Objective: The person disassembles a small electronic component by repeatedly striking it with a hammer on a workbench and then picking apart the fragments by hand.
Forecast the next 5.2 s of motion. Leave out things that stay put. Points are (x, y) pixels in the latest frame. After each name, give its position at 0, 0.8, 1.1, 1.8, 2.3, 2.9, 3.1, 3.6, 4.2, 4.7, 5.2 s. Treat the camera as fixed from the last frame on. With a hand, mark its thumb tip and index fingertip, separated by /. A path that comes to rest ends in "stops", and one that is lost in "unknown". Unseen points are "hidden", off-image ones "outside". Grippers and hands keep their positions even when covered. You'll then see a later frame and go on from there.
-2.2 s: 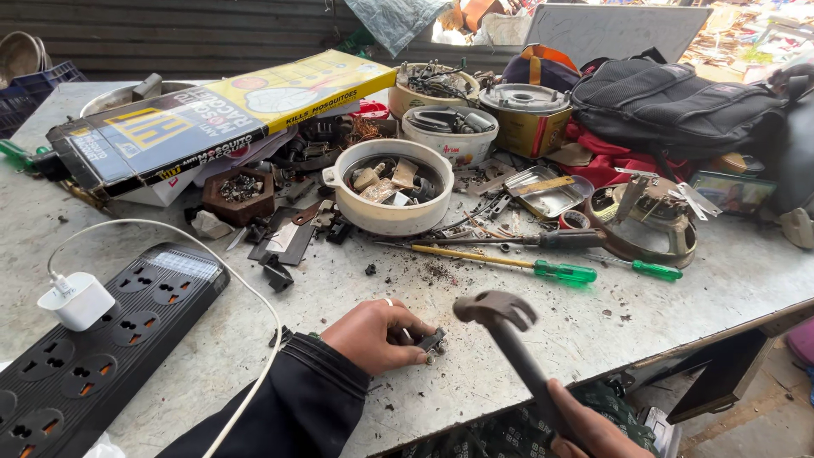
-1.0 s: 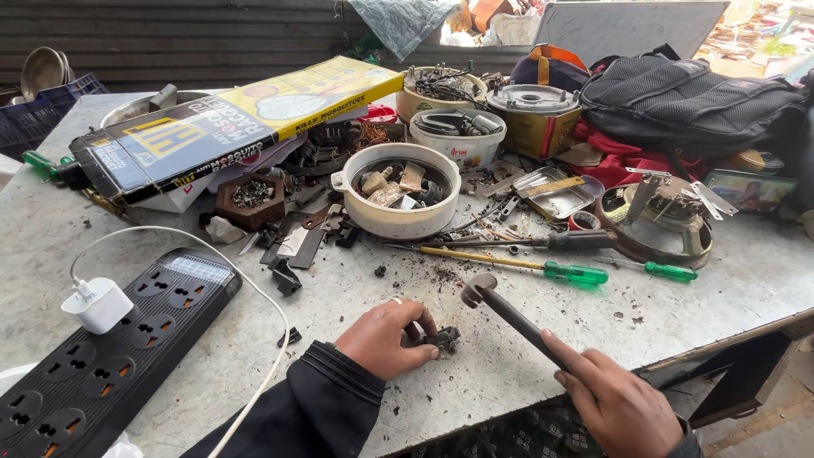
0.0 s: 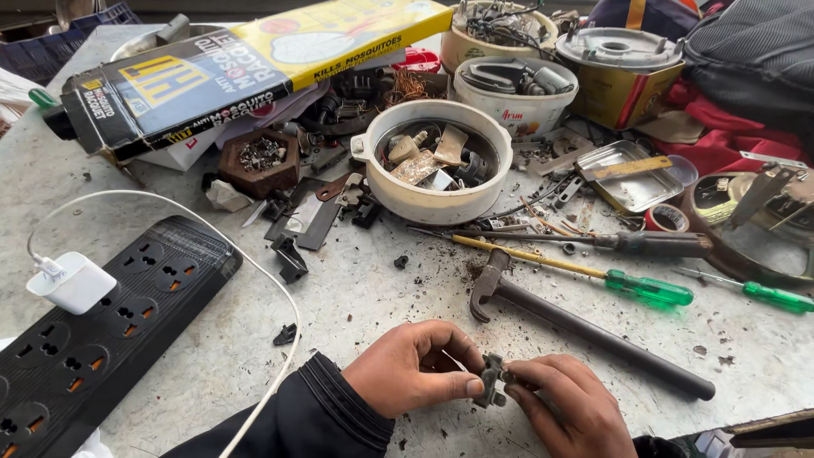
claw hammer with dark handle: (575, 327) (570, 332) (567, 339) (531, 376) (605, 403) (571, 402) (571, 399) (580, 402) (583, 407) (578, 408) (590, 412)
small black electronic component: (491, 380) (450, 385) (462, 369) (473, 368) (486, 408) (454, 354) (452, 354) (453, 359) (485, 377) (459, 433) (466, 389)
left hand: (477, 386)/(483, 365) (448, 396)/(452, 360) (456, 389)/(445, 361) (454, 380)/(444, 357) (472, 413)/(503, 392) (453, 376)/(464, 335) (451, 374)/(459, 326) (444, 370)/(450, 338) (463, 368)/(471, 368) (441, 411)/(459, 422) (445, 357)/(459, 365)
right hand: (515, 396)/(513, 367) (594, 363)/(600, 319) (614, 396)/(618, 348) outside/(580, 406) outside/(631, 400) outside/(593, 414) outside/(592, 412) outside/(597, 411) outside/(602, 412) outside/(600, 410) outside/(614, 411)

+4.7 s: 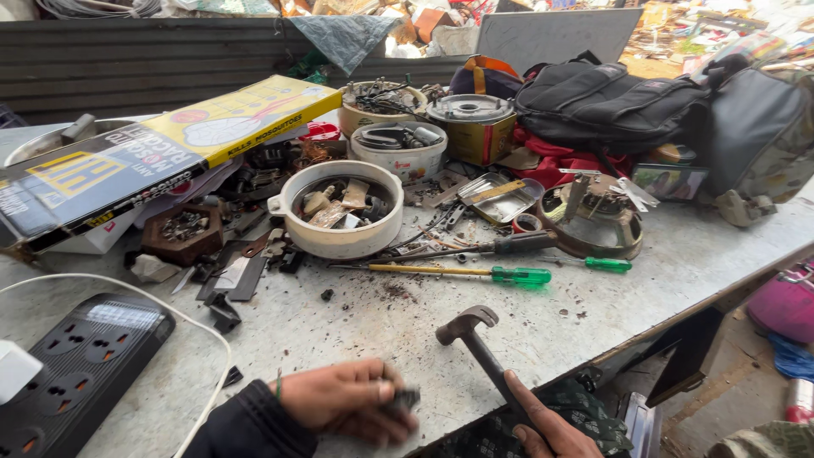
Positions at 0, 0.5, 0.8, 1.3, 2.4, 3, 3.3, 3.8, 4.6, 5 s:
claw hammer with dark handle: (493, 368) (500, 368) (502, 368) (503, 365) (498, 367) (434, 334) (434, 334) (448, 325) (489, 328) (484, 324)
small black electronic component: (402, 399) (404, 366) (332, 270) (399, 332) (363, 297) (295, 233) (311, 248) (373, 343) (382, 340) (384, 340)
left hand: (385, 384)/(401, 393) (383, 344)/(396, 349) (328, 276)/(329, 270) (388, 332)/(391, 324) (356, 302)/(350, 289) (276, 246)/(284, 231) (295, 257)/(303, 249) (372, 345)/(371, 326) stops
right hand: (516, 426)/(514, 371) (521, 425)/(523, 369) (521, 424)/(525, 371) (524, 420)/(530, 370) (521, 425)/(519, 365) (424, 425)/(408, 366) outside/(340, 389) (468, 367)/(490, 344) (497, 415)/(495, 351) (502, 401)/(505, 342)

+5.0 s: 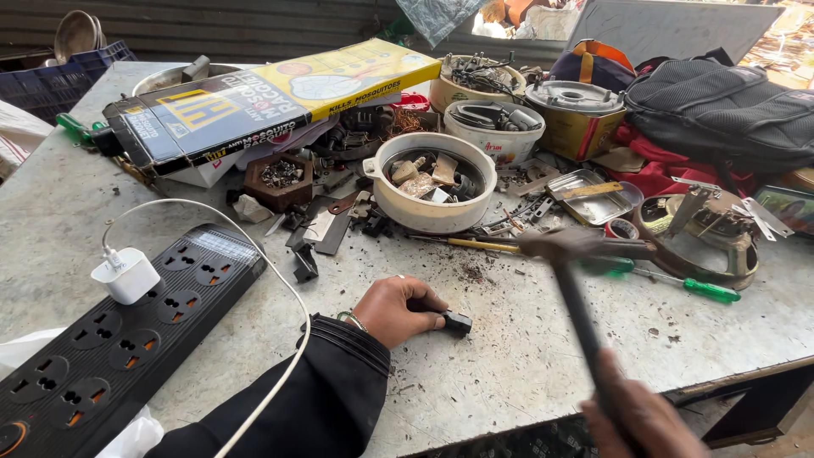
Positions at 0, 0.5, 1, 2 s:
claw hammer with dark handle: (582, 324) (553, 324) (531, 312) (545, 317)
left hand: (440, 324)/(443, 308) (448, 332)/(457, 307) (451, 337)/(458, 327) (427, 323)/(449, 310)
right hand: (576, 406)/(589, 346) (574, 396)/(575, 330) (565, 358)/(554, 317) (616, 257)/(605, 235)

